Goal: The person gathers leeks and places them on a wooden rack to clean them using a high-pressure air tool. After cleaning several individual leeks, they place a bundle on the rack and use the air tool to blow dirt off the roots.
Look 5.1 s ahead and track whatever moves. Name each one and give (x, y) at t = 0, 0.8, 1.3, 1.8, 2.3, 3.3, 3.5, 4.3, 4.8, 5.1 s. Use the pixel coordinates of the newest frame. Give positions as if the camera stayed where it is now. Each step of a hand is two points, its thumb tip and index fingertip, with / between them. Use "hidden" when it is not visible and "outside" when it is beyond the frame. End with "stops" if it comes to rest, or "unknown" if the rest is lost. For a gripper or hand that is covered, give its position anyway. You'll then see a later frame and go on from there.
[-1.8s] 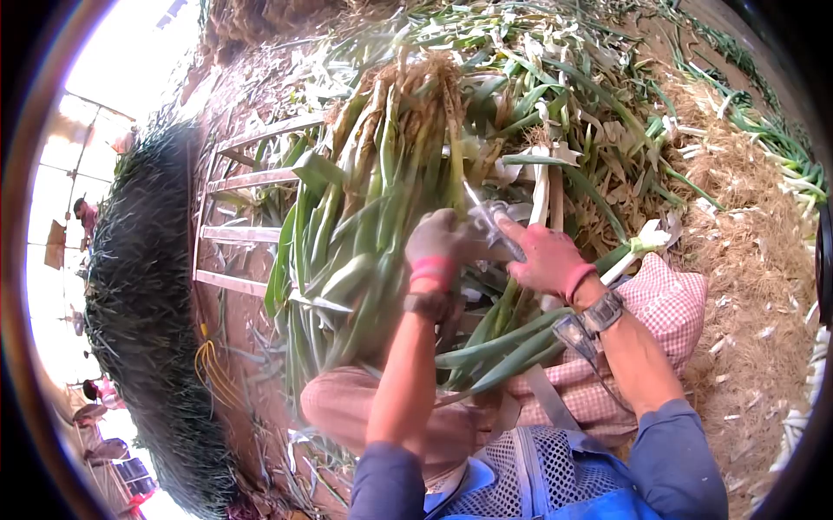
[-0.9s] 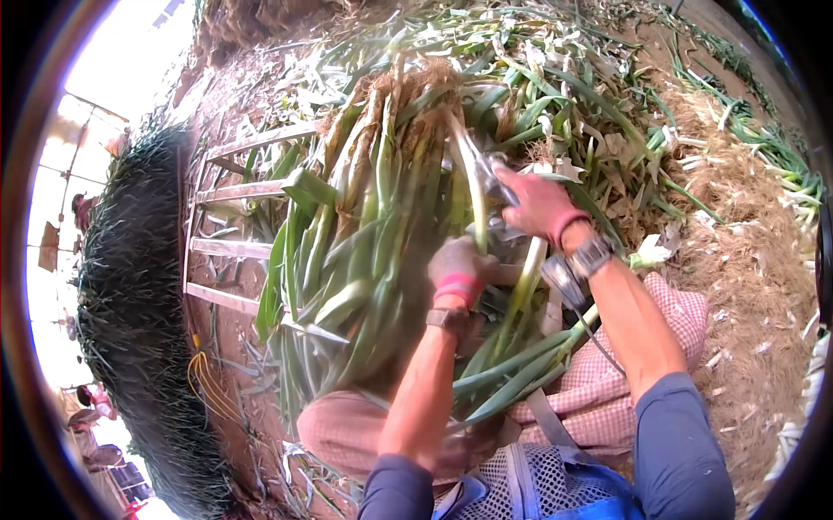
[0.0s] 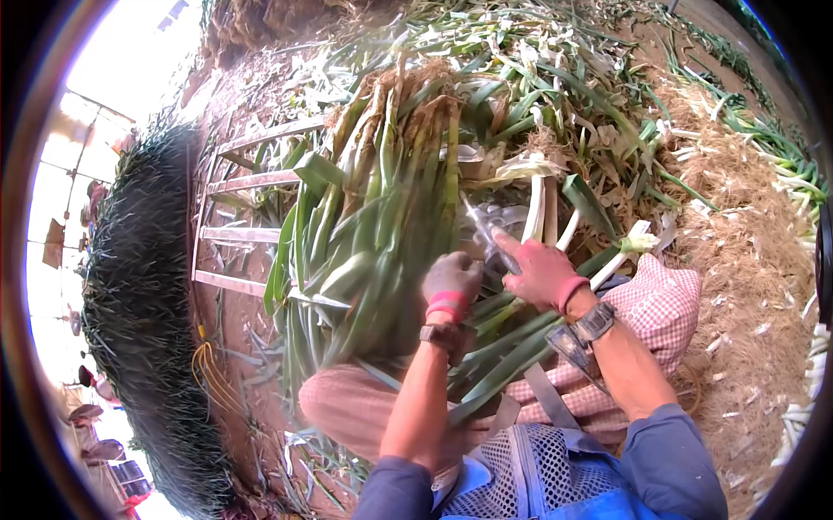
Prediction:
air blow gun with hose: (493, 243) (466, 122) (501, 218) (491, 250) (449, 217) (482, 226) (494, 222) (509, 296) (483, 307) (478, 316)
leek: (450, 182) (449, 165) (467, 201) (514, 257) (504, 268) stops
leek: hidden hidden hidden hidden (416, 158) (448, 169) (467, 217) (504, 256) (488, 272) (471, 256)
left hand: (477, 261)/(470, 260) (465, 206)/(446, 193) (481, 250)/(466, 236) (510, 309)/(498, 292) (424, 207)/(418, 204) (453, 224)/(435, 229) (471, 262)/(452, 264) (508, 307)/(493, 287) (490, 297)/(484, 283) (459, 296)/(464, 287)
right hand: (509, 278)/(498, 233) (480, 144)/(470, 112) (522, 252)/(509, 210) (512, 289)/(503, 236) (461, 244)/(451, 196) (492, 262)/(490, 212) (501, 259)/(502, 210) (529, 326)/(521, 276) (505, 343)/(492, 295) (501, 350)/(486, 304)

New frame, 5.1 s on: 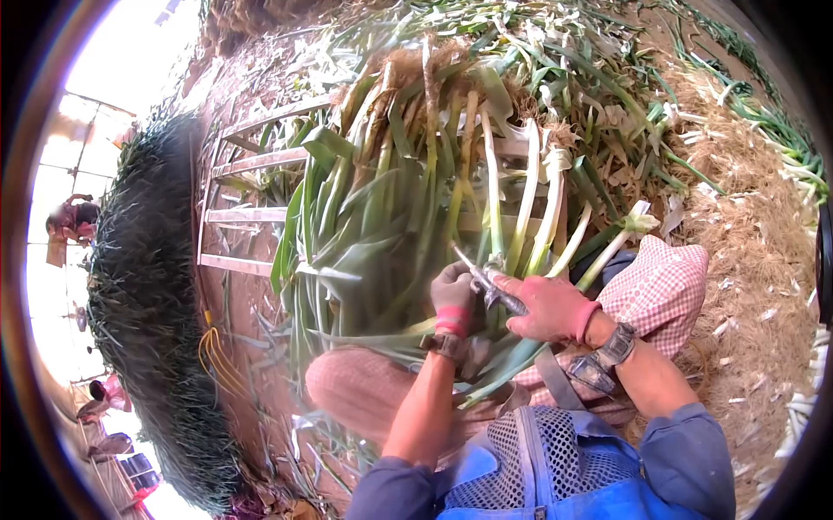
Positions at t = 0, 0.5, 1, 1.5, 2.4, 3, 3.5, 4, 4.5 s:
air blow gun with hose: (491, 287) (488, 221) (489, 155) (505, 262) (506, 258) (497, 192) (517, 223) (514, 211) (484, 218)
leek: (458, 195) (455, 202) (461, 201) (464, 222) (462, 228) (468, 233) (513, 245) (501, 187) (501, 187)
leek: (432, 156) (432, 156) (432, 156) (432, 156) (432, 156) (432, 156) (432, 156) (436, 142) (445, 185)
left hand: (470, 270)/(475, 260) (456, 248)/(445, 234) (464, 238)/(443, 227) (474, 252)/(452, 254) (472, 258)/(450, 259) (477, 268)/(458, 268) (515, 310)/(497, 303) (447, 157)/(435, 147) (453, 208)/(444, 198)
right hand: (514, 321)/(498, 275) (501, 251)/(494, 207) (502, 180)/(497, 144) (524, 306)/(518, 256) (521, 297)/(516, 244) (509, 220)/(504, 173) (529, 264)/(531, 215) (527, 252)/(524, 202) (501, 253)/(495, 206)

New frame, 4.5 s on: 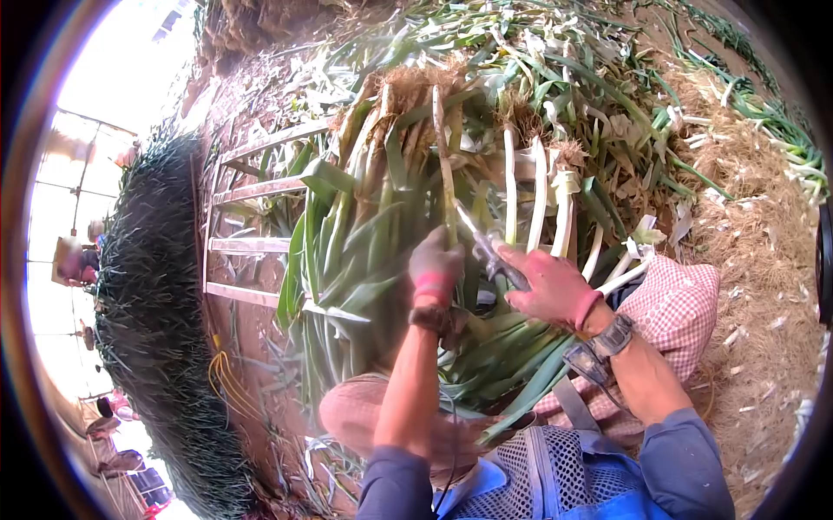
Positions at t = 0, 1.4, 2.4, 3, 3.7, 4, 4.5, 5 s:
air blow gun with hose: (493, 255) (488, 245) (514, 255) (525, 273) (502, 129) (516, 278) (510, 276) (531, 276)
leek: (450, 214) (447, 235) (523, 244) stops
small leek: hidden hidden (447, 188) (467, 206) (336, 3) hidden hidden hidden
leek: hidden hidden hidden hidden hidden (376, 195) (453, 222) (454, 191)
left hand: (460, 241)/(450, 229) (461, 260)/(444, 242) (457, 228)/(447, 216) (469, 252)/(471, 234) (368, 223)/(352, 205) (395, 244)/(373, 235) (422, 266)/(412, 256) (426, 246)/(413, 241)
right hand: (512, 291)/(503, 241) (507, 282)/(495, 233) (526, 293)/(521, 242) (542, 311)/(537, 260) (525, 178)/(500, 112) (535, 323)/(525, 260) (520, 329)/(516, 268) (538, 314)/(541, 260)

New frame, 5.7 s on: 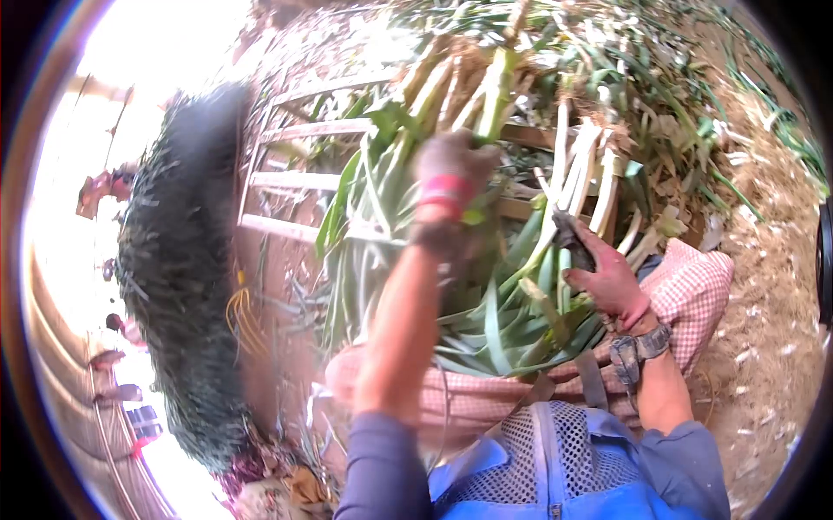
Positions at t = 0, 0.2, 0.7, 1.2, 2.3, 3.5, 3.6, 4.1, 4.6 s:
air blow gun with hose: (569, 239) (580, 249) (558, 275) stops
long knife with blue handle: hidden hidden (760, 329) (709, 299) (687, 126) (493, 253) (568, 238) (750, 258) hidden
leek: (498, 84) (522, 142) stops
left hand: (494, 148)/(479, 148) (486, 197)/(469, 178) (405, 241)/(387, 232) (383, 222)/(383, 236) (385, 230)/(390, 221) (335, 240)/(336, 228) (341, 233)/(336, 217) (494, 228)/(487, 213) (569, 241)/(562, 233)
right hand: (570, 272)/(575, 217) (571, 274)/(577, 224) (674, 325)/(688, 294) (706, 306)/(708, 302) (722, 206)/(718, 207) (545, 305)/(544, 314) (612, 306)/(603, 300) (746, 262)/(753, 245) (567, 315)/(588, 262)

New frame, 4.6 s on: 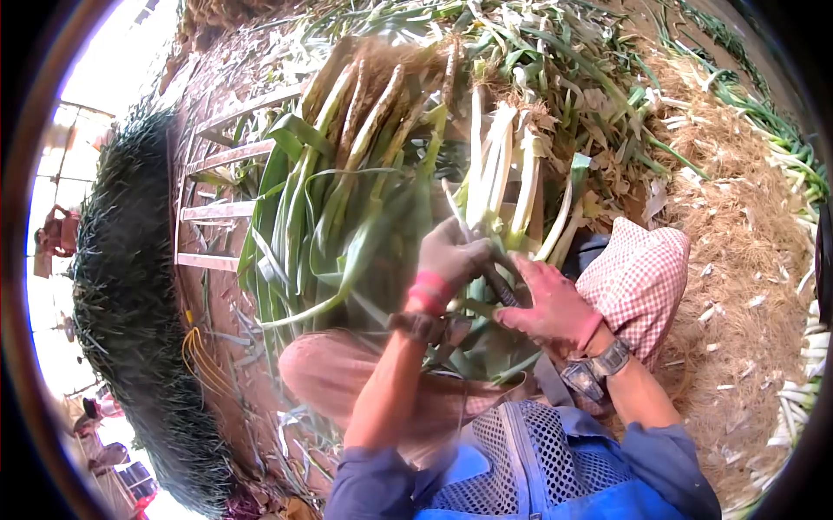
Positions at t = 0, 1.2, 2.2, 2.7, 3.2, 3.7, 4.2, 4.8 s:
air blow gun with hose: (489, 266) (466, 92) (458, 215) (442, 148) (447, 157) (461, 269) (451, 179) (467, 251)
leek: (435, 140) (449, 150) (463, 244) (454, 222) (454, 222) (454, 222) (454, 222) hidden
thin leek: hidden hidden (383, 157) (387, 154) (404, 168) (412, 191) (414, 198) (446, 210)
left hand: (491, 235)/(483, 227) (446, 179)/(431, 163) (455, 276)/(444, 257) (388, 202)/(376, 192) (408, 215)/(393, 195) (421, 239)/(409, 230) (425, 239)/(407, 226) (455, 276)/(442, 257)
right hand: (501, 312)/(517, 253) (485, 115)/(482, 79) (481, 257)/(473, 202) (453, 176)/(456, 131) (463, 188)/(463, 148) (488, 302)/(477, 253) (471, 213)/(465, 170) (493, 288)/(481, 234)

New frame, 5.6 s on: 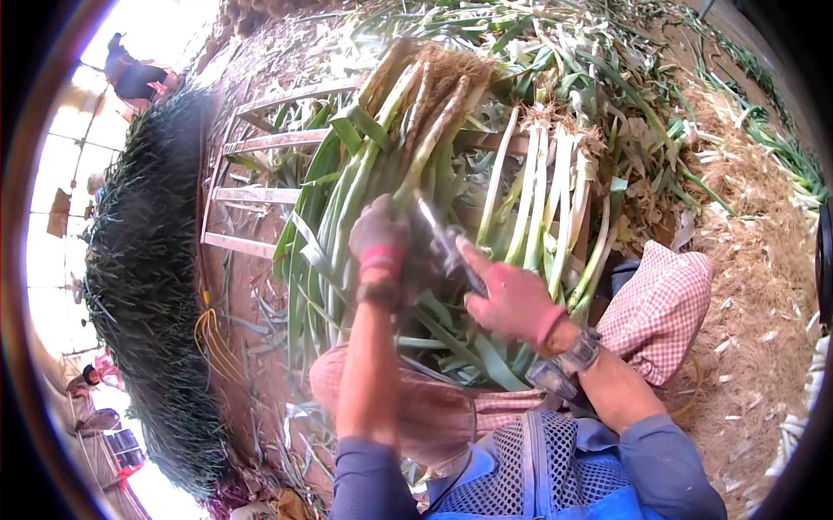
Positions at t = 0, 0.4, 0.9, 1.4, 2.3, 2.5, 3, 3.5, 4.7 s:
air blow gun with hose: (453, 251) (472, 174) (496, 162) (539, 253) (521, 240) (522, 238) (534, 235) (465, 237) (475, 146)
leek: (410, 185) (416, 186) (434, 195) (482, 218) (461, 206) (479, 220) (541, 218) (523, 220) (523, 220)
leek: hidden hidden hidden hidden hidden hidden (461, 150) (450, 163) (428, 162)
left hand: (404, 210)/(387, 196) (399, 198)/(389, 203) (427, 210)/(408, 212) (468, 239)/(449, 245) (448, 242)/(433, 230) (497, 264)/(488, 260) (543, 271)/(532, 260) (445, 244)/(443, 236) (422, 197)/(402, 199)
right hand: (473, 297)/(467, 237) (483, 205)/(486, 155) (509, 196)/(511, 153) (554, 291)/(553, 234) (539, 279)/(538, 222) (539, 278)/(534, 220) (554, 281)/(545, 223) (493, 278)/(483, 217) (485, 173)/(490, 131)

